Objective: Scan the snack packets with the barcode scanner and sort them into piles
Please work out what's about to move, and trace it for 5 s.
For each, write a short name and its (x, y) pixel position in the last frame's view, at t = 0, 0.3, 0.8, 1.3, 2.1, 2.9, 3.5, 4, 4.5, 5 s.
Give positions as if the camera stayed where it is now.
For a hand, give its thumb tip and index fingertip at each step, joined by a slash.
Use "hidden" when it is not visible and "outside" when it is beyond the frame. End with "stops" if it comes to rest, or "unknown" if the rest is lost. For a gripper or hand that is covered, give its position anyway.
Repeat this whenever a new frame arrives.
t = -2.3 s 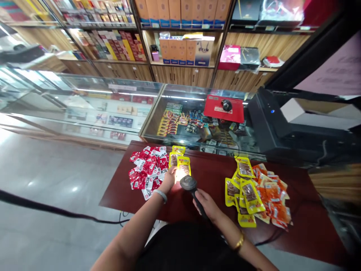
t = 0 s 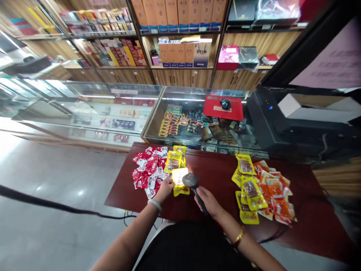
black handheld barcode scanner: (193, 187) (189, 189) (208, 193) (248, 208) (257, 208) (197, 193) (201, 194) (231, 197) (268, 208) (246, 198)
yellow snack packet: (180, 180) (171, 178) (174, 179) (169, 178) stops
yellow snack packet: (253, 193) (253, 193) (253, 193) (253, 193) (239, 188) (176, 185) (179, 187) stops
yellow snack packet: hidden hidden hidden hidden (250, 188) (250, 188) (250, 188) (250, 188) (250, 183) (227, 184)
left hand: (178, 184)/(177, 184) (167, 179)/(167, 179) (172, 180)/(168, 176) (232, 185)/(230, 189) (240, 192)/(233, 190) (173, 189)/(171, 191) (174, 190)/(177, 186) (210, 188)/(212, 189) (245, 188)/(242, 189) (226, 186)/(219, 185)
right hand: (198, 188)/(196, 194) (193, 190)/(192, 196) (213, 196)/(211, 203) (255, 211)/(248, 218) (264, 211)/(257, 218) (201, 194)/(200, 200) (204, 195)/(204, 202) (238, 199)/(233, 206) (277, 211)/(267, 216) (253, 200)/(245, 205)

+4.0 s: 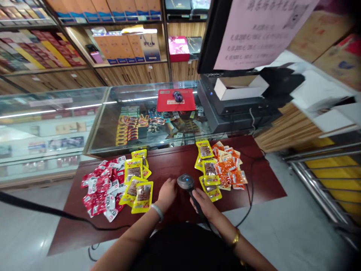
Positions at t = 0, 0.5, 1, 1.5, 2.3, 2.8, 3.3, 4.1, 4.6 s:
black handheld barcode scanner: (189, 189) (221, 186) (203, 184) (167, 189) (172, 184) (212, 176) (214, 176) (176, 192) (155, 198)
yellow snack packet: (210, 172) (210, 168) (188, 177) (152, 187) (148, 183) (157, 182) stops
yellow snack packet: (205, 150) (205, 150) (205, 150) (205, 150) (205, 150) (205, 150) (206, 151) (165, 170) (143, 175)
left hand: (175, 186)/(178, 185) (207, 174)/(205, 175) (187, 179)/(183, 180) (150, 190)/(146, 194) (154, 177)/(154, 175) (200, 154)/(199, 157) (203, 154)/(202, 153) (161, 173)/(159, 174) (135, 181)/(136, 181)
right hand: (193, 190)/(193, 197) (226, 187)/(222, 193) (207, 185)/(204, 191) (168, 189)/(171, 195) (175, 185)/(178, 192) (215, 176)/(213, 186) (218, 177)/(215, 186) (178, 192)/(180, 198) (156, 199)/(160, 204)

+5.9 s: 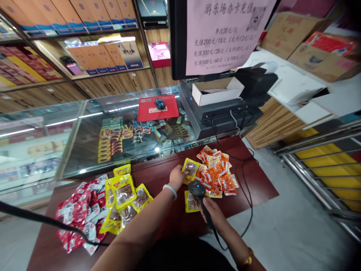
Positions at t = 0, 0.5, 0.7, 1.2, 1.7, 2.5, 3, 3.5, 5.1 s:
black handheld barcode scanner: (200, 196) (164, 199) (152, 204) (146, 212) (169, 212) (208, 209) (164, 218) (122, 241) (212, 191)
yellow snack packet: (190, 170) (152, 190) (141, 196) (127, 207) (130, 207) (129, 207) (129, 207) hidden hidden
yellow snack packet: (193, 201) (193, 201) (193, 201) (193, 201) (193, 201) (195, 208) (145, 201) hidden (120, 202)
left hand: (186, 173)/(183, 172) (144, 195)/(142, 197) (136, 201)/(134, 203) (117, 213)/(113, 214) (144, 204)/(146, 199) (193, 205)/(192, 200) (139, 202)/(140, 207) unknown
right hand: (203, 198)/(202, 205) (167, 200)/(170, 207) (154, 204)/(158, 210) (147, 213)/(154, 218) (171, 214)/(175, 220) (212, 211)/(213, 220) (165, 222)/(169, 224) (120, 247)/(130, 242) (217, 192)/(216, 198)

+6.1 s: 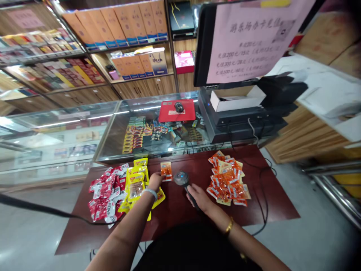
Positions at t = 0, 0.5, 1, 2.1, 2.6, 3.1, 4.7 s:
black handheld barcode scanner: (185, 185) (213, 192) (227, 199) (181, 194) (197, 198) (225, 203) (182, 203)
orange snack packet: hidden hidden hidden (164, 182) (170, 175) stops
orange snack packet: hidden hidden hidden (212, 187) (212, 187) (214, 185) (163, 189)
right hand: (188, 186)/(190, 193) (217, 192)/(215, 200) (231, 200)/(227, 207) (184, 195)/(186, 202) (200, 199)/(202, 206) (230, 204)/(225, 209) (185, 205)/(188, 211)

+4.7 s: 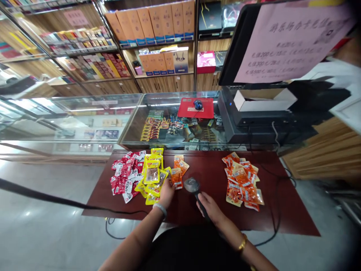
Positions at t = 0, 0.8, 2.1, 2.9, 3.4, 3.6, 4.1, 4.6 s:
black handheld barcode scanner: (195, 192) (248, 203) (234, 192) (196, 190) (229, 196) (244, 201) (265, 221) (250, 202)
orange snack packet: (234, 193) (239, 189) (222, 171) (174, 170) stops
orange snack packet: hidden hidden hidden hidden hidden (234, 176) (247, 187) (234, 187)
left hand: (175, 186)/(172, 181) (229, 183)/(230, 177) (215, 167)/(213, 170) (164, 169)/(162, 169) (212, 174)/(213, 171) (229, 177)/(230, 173) (248, 195)/(247, 186) (226, 189)/(225, 184)
right hand: (198, 194)/(199, 200) (254, 205)/(247, 212) (239, 193)/(234, 202) (199, 192)/(199, 199) (235, 198)/(231, 204) (250, 202)/(242, 207) (272, 223)/(260, 225) (257, 205)/(250, 212)

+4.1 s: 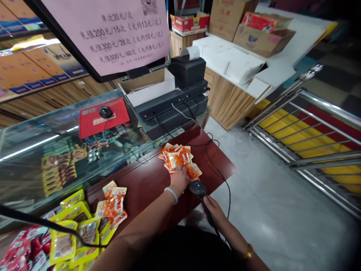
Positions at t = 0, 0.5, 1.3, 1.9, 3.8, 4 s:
black handheld barcode scanner: (201, 196) (184, 190) (128, 223) (153, 207) (143, 219) (131, 228)
orange snack packet: (183, 174) (173, 184) (110, 223) (119, 229) stops
orange snack packet: hidden hidden (176, 186) (176, 186) (129, 198) (116, 210)
left hand: (189, 179)/(187, 170) (170, 188)/(169, 183) (111, 225)/(107, 229) (141, 204)/(140, 202) (127, 200)/(123, 202) (113, 212)/(110, 214)
right hand: (203, 196)/(201, 201) (187, 191)/(189, 198) (127, 224)/(137, 225) (154, 208)/(160, 212) (143, 221)/(152, 222) (130, 232)/(139, 231)

